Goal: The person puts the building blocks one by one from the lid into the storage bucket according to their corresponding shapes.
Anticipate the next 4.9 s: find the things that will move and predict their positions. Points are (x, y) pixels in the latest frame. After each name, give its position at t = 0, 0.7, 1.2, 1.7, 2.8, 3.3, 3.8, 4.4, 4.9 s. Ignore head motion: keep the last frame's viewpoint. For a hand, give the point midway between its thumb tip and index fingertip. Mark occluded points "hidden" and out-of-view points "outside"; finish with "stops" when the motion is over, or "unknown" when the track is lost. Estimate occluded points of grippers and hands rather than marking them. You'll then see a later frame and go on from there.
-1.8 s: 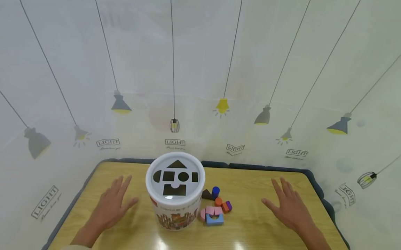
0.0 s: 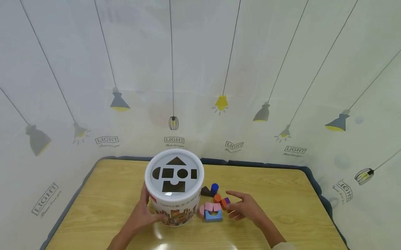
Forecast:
light blue arch block: (214, 217) (214, 217) (212, 216) (214, 215) (217, 191) (214, 185) (214, 180) (209, 176) (196, 176)
right hand: (226, 194) (213, 207) (214, 211) (215, 212) (219, 189) (216, 183) (216, 180) (212, 176) (199, 175)

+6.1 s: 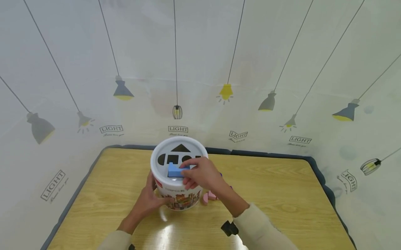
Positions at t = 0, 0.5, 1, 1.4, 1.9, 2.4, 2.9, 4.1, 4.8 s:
right hand: (182, 170) (186, 168) (203, 160) (214, 160) (222, 165) (228, 171) (230, 178) (230, 185) (231, 179)

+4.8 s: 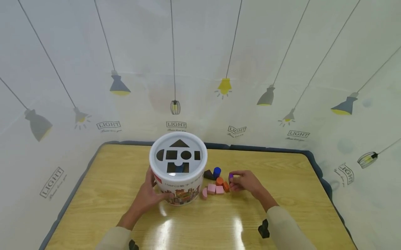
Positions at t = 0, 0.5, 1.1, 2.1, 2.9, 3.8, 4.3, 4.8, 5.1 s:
purple rectangular block: (231, 178) (228, 170) (223, 163) (217, 157) (209, 152) (199, 150) hidden hidden hidden
right hand: (229, 174) (226, 167) (221, 160) (216, 154) (209, 149) (198, 148) (200, 148) (213, 150) (219, 155)

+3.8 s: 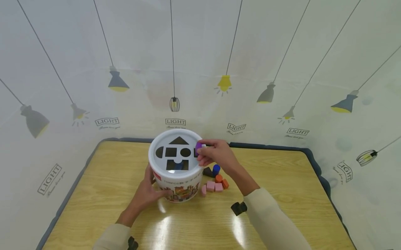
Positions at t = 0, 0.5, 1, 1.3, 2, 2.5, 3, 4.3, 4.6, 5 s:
orange rectangular block: (225, 184) (225, 184) (225, 184) (225, 184) (225, 184) (225, 184) (224, 182) (224, 173) (221, 168) (216, 164)
right hand: (197, 146) (200, 146) (213, 148) (219, 153) (224, 167) (224, 175) (223, 178) (223, 170) (219, 166) (215, 162)

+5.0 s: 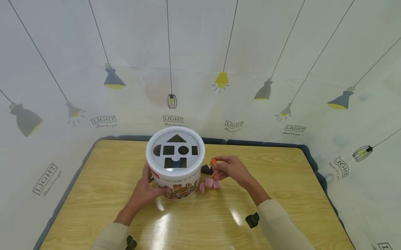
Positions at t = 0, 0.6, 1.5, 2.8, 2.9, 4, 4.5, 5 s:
orange rectangular block: (214, 162) (211, 160) (208, 157) (200, 145) (200, 145) (192, 148) (192, 148) (196, 146)
right hand: (213, 160) (210, 157) (207, 155) (200, 143) (199, 142) (193, 144) (190, 146) (196, 143)

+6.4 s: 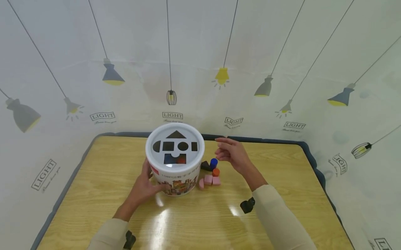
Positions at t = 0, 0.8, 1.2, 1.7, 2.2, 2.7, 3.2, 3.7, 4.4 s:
pink cube block: (216, 181) (216, 181) (216, 181) (216, 181) (216, 180) (216, 180) (215, 180) (217, 178) (216, 167)
right hand: (217, 141) (221, 157) (218, 166) (217, 173) (216, 175) (213, 177) (212, 178) (213, 174) (215, 162)

